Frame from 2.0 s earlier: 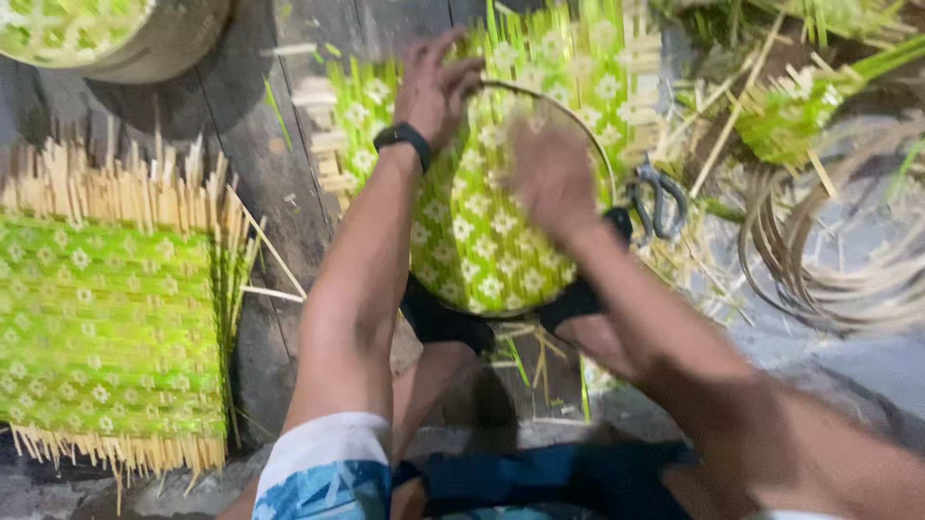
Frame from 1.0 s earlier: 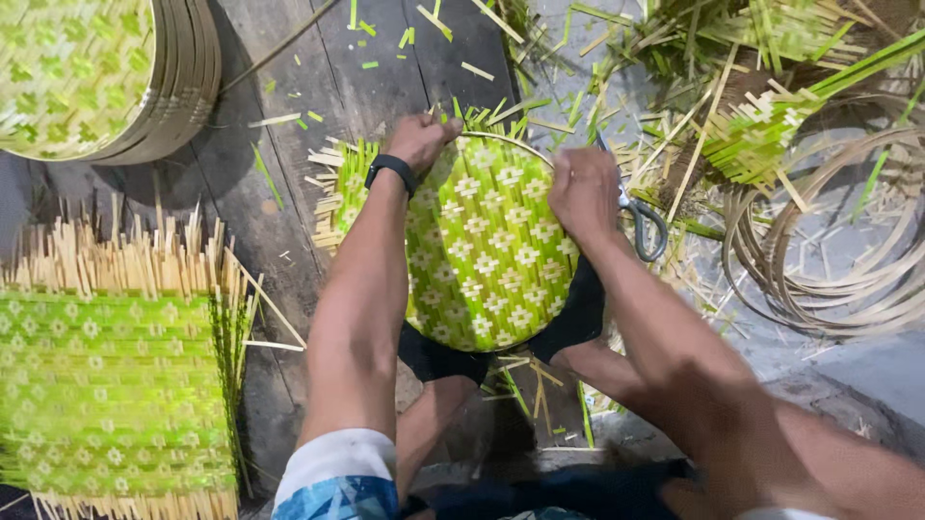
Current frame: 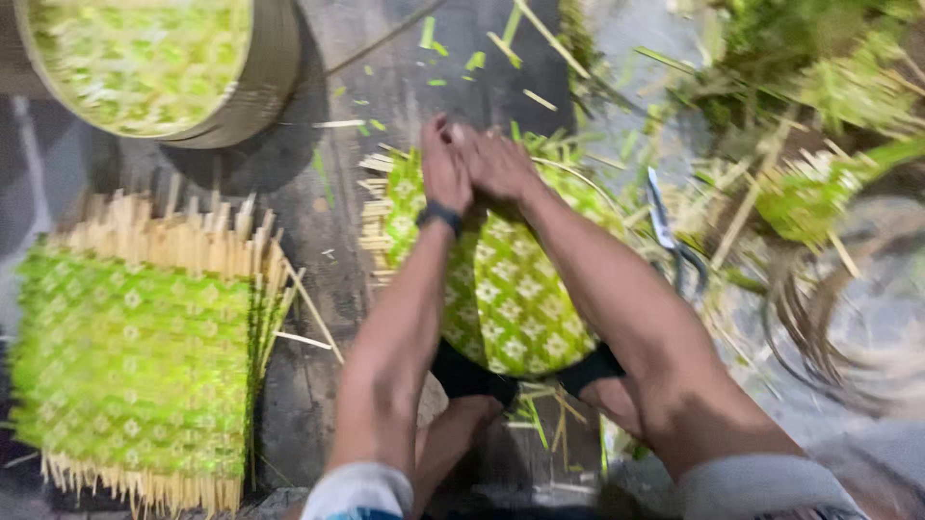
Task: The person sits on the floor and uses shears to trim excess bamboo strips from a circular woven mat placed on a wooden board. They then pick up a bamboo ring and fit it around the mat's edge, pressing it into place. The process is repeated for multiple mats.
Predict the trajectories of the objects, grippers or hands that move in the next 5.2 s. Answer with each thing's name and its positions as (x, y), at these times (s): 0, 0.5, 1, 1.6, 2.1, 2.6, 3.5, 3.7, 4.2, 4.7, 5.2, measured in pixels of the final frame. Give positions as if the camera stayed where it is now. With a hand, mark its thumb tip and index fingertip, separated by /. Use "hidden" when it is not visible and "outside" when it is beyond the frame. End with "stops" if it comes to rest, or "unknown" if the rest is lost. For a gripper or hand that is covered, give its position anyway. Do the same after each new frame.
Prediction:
green woven bamboo mat: (517, 267) (511, 259) (514, 259) (509, 266) (497, 247) (506, 202) (522, 241) (524, 247) (526, 256) (524, 237) (522, 243)
bamboo ring: (526, 266) (525, 256) (520, 257) (514, 268) (497, 251) (505, 201) (521, 242) (522, 247) (526, 257) (522, 241) (521, 245)
metal shears: (668, 241) (668, 241) (668, 241) (668, 241) (668, 241) (668, 241) (668, 241) (668, 241) (668, 241) (722, 237) (650, 234)
left hand: (454, 132)/(443, 121) (402, 201)/(413, 228) (392, 239)/(403, 258) (374, 247)/(393, 258) (358, 266)/(368, 271) (355, 239)/(375, 247) (498, 265)/(458, 234) (491, 276)/(468, 233) (537, 243)/(490, 209) (585, 254)/(542, 200) (590, 258)/(541, 206)
right hand: (454, 138)/(462, 135) (415, 195)/(476, 191) (395, 233)/(435, 208) (483, 243)/(488, 200) (704, 320)/(716, 296) (655, 198)/(646, 206) (555, 228)/(521, 178) (571, 246)/(543, 199) (701, 233)/(707, 226) (688, 270)/(698, 259) (626, 255)/(635, 260)

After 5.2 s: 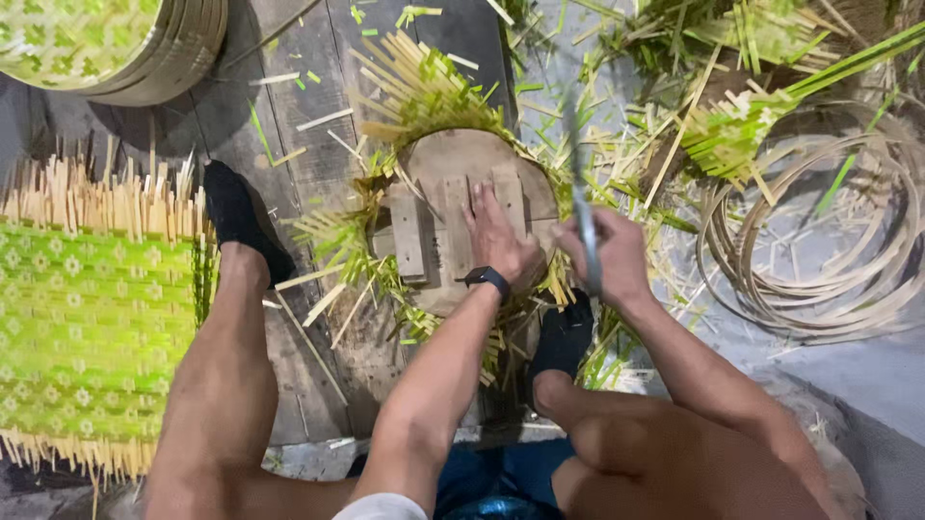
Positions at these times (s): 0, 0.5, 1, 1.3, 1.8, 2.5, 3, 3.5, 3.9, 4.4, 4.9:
green woven bamboo mat: (465, 220) (462, 213) (462, 211) (457, 221) (466, 228) (465, 233) (465, 230) (455, 236) stops
bamboo ring: (465, 222) (462, 213) (463, 212) (458, 224) (467, 231) (466, 234) (465, 232) (455, 238) stops
round wooden board: (465, 222) (462, 213) (463, 212) (457, 221) (466, 228) (466, 233) (465, 230) (455, 236) stops
metal shears: (582, 209) (638, 207) (589, 182) (585, 176) (586, 181) (560, 169) (553, 167) (576, 184) (541, 177) (552, 165) (558, 162)
frayed woven bamboo offcut: hidden hidden hidden hidden (578, 128) (613, 135) (609, 107) (609, 129) (602, 141) (623, 183) (647, 210)
left hand: (536, 233)/(483, 181) (514, 256)/(503, 193) (513, 258)/(511, 195) (500, 271)/(508, 214) (490, 284)/(519, 239) (484, 297)/(516, 264) (502, 172)/(415, 198) (520, 211)/(434, 182) (528, 233)/(448, 185) (524, 277)/(474, 199) (502, 302)/(498, 218)
right hand: (560, 231)/(570, 236) (615, 233)/(637, 233) (592, 204)/(612, 193) (594, 187)/(606, 172) (593, 191)/(615, 184) (589, 192)/(603, 175) (588, 178)/(604, 177) (573, 193)/(602, 179) (569, 183)/(583, 175) (594, 170)/(599, 163) (578, 168)/(587, 160)

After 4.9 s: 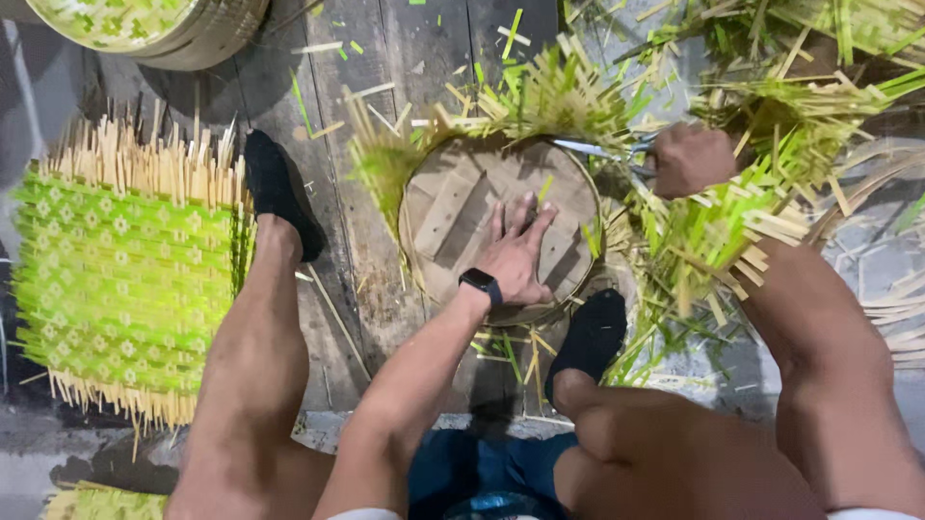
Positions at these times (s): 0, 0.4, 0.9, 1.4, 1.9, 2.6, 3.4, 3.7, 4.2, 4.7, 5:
metal shears: (619, 152) (603, 150) (611, 152) (595, 153) (573, 149) (546, 143) (595, 125) (574, 146) (663, 130) (774, 111) (739, 65)
frayed woven bamboo offcut: (715, 209) (721, 223) (705, 216) (677, 205) (697, 213) (650, 183) (664, 171) (635, 169) (807, 114) (724, 70) (753, 34)
left hand: (546, 297)/(549, 210) (539, 305)/(560, 226) (520, 310)/(548, 248) (512, 166)/(437, 216) (546, 191)/(452, 191) (563, 220)/(473, 183) (560, 270)/(506, 191) (566, 282)/(515, 195) (564, 284)/(514, 199) (558, 289)/(511, 204) (527, 193)/(508, 151)
right hand: (640, 159)/(651, 151) (645, 158)/(666, 141) (647, 168)/(666, 156) (631, 162)/(652, 149) (642, 176)/(662, 161) (610, 154)/(630, 136) (638, 148)/(659, 129) (629, 137)/(648, 117) (672, 147)/(670, 129) (710, 114)/(729, 117) (685, 114)/(694, 114)

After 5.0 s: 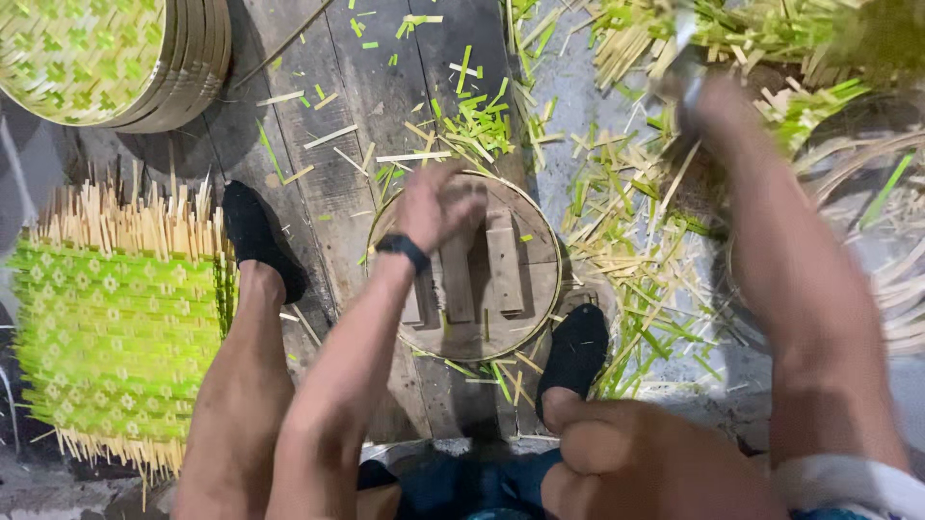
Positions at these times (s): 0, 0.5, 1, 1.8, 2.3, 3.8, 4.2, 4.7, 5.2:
bamboo ring: (462, 266) (472, 261) (472, 255) (472, 261) (476, 257) (470, 215) (467, 220) (456, 235) (460, 325)
round wooden board: (462, 266) (462, 266) (462, 266) (462, 266) (462, 266) (468, 220) (465, 224) (455, 239) (481, 334)
metal shears: (685, 65) (618, 173) stops
left hand: (488, 209)/(467, 169) (495, 189)/(492, 164) (407, 200)/(393, 202) (382, 189)/(384, 191) (361, 181)/(369, 190) (462, 302)/(462, 307) (417, 278)/(412, 276) (392, 260)/(397, 257) (438, 309)/(400, 267)
right hand: (639, 116)/(649, 115) (552, 241)/(562, 237) (560, 267)/(566, 268) (567, 273)/(569, 276) (569, 271)/(570, 275) (569, 252)/(572, 257) (579, 237)/(577, 246) (568, 221)/(574, 207) (503, 281)/(509, 238)

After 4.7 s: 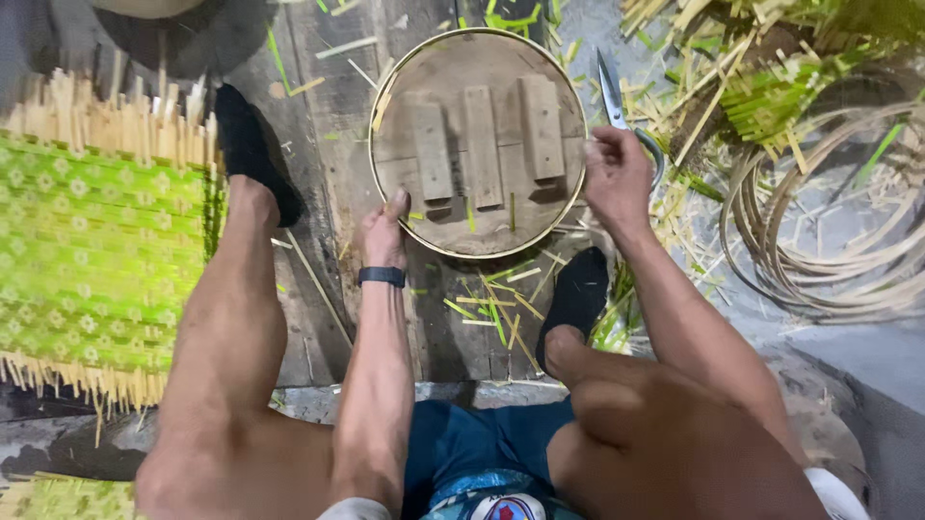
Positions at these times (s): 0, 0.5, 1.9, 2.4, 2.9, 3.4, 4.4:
green woven bamboo mat: hidden (505, 105) (474, 131) (490, 86) outside outside hidden
bamboo ring: (478, 143) (529, 111) (474, 131) (490, 86) outside outside hidden
round wooden board: (478, 146) (545, 143) hidden (363, 168) stops
green woven bamboo mat: (94, 253) (94, 253) (94, 253) (94, 253) (94, 253) (94, 253) (71, 250)
left hand: (399, 188)/(401, 190) (479, 171)/(442, 129) (478, 141)/(450, 94) (464, 233)/(484, 198) outside outside (193, 267)/(178, 270)
right hand: (581, 151)/(586, 140) (534, 168)/(537, 137) (588, 181)/(590, 175) (566, 249)/(566, 247) (560, 260)/(568, 255) (562, 255)/(564, 252) (556, 260)/(563, 256)

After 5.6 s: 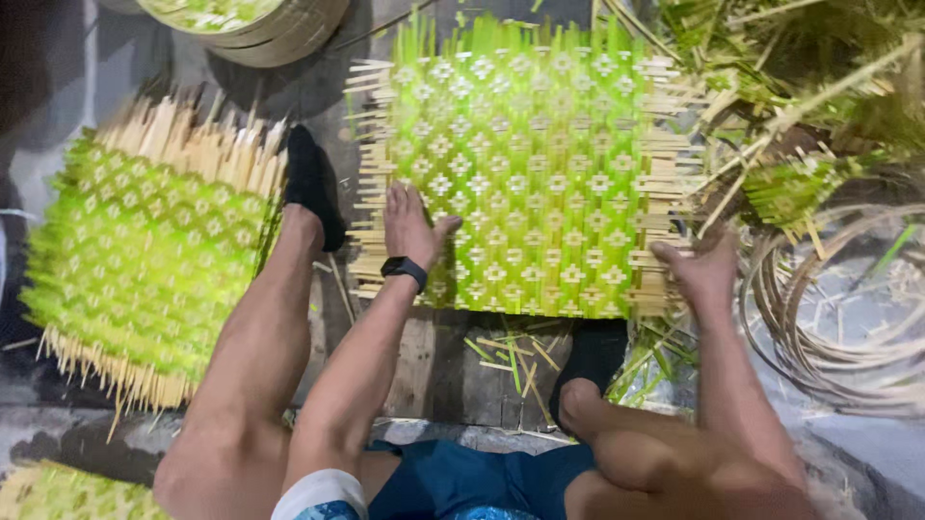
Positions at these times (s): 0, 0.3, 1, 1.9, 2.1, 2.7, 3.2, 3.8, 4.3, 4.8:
green woven bamboo mat: (517, 173) (511, 155) (509, 152) (515, 168) stops
bamboo ring: hidden hidden (906, 246) (681, 45) (607, 9) (594, 262) (630, 287) (609, 198) (534, 48) (507, 41)
left hand: (457, 214)/(407, 181) (456, 215)/(408, 180) (487, 283)/(506, 209) (431, 29)/(474, 46) (377, 72)/(412, 105) (506, 155)/(500, 184) (490, 151)/(475, 216) (430, 141)/(443, 199) (311, 111)/(347, 124) (277, 98)/(309, 132)
right hand: (658, 238)/(701, 218) (580, 224)/(630, 186) (722, 213)/(764, 205) (698, 298)/(690, 262) (719, 155)/(727, 96) (559, 172)/(616, 128) (541, 175)/(662, 185) (764, 2)/(751, 94) (809, 71)/(718, 70) (760, 94)/(680, 102)

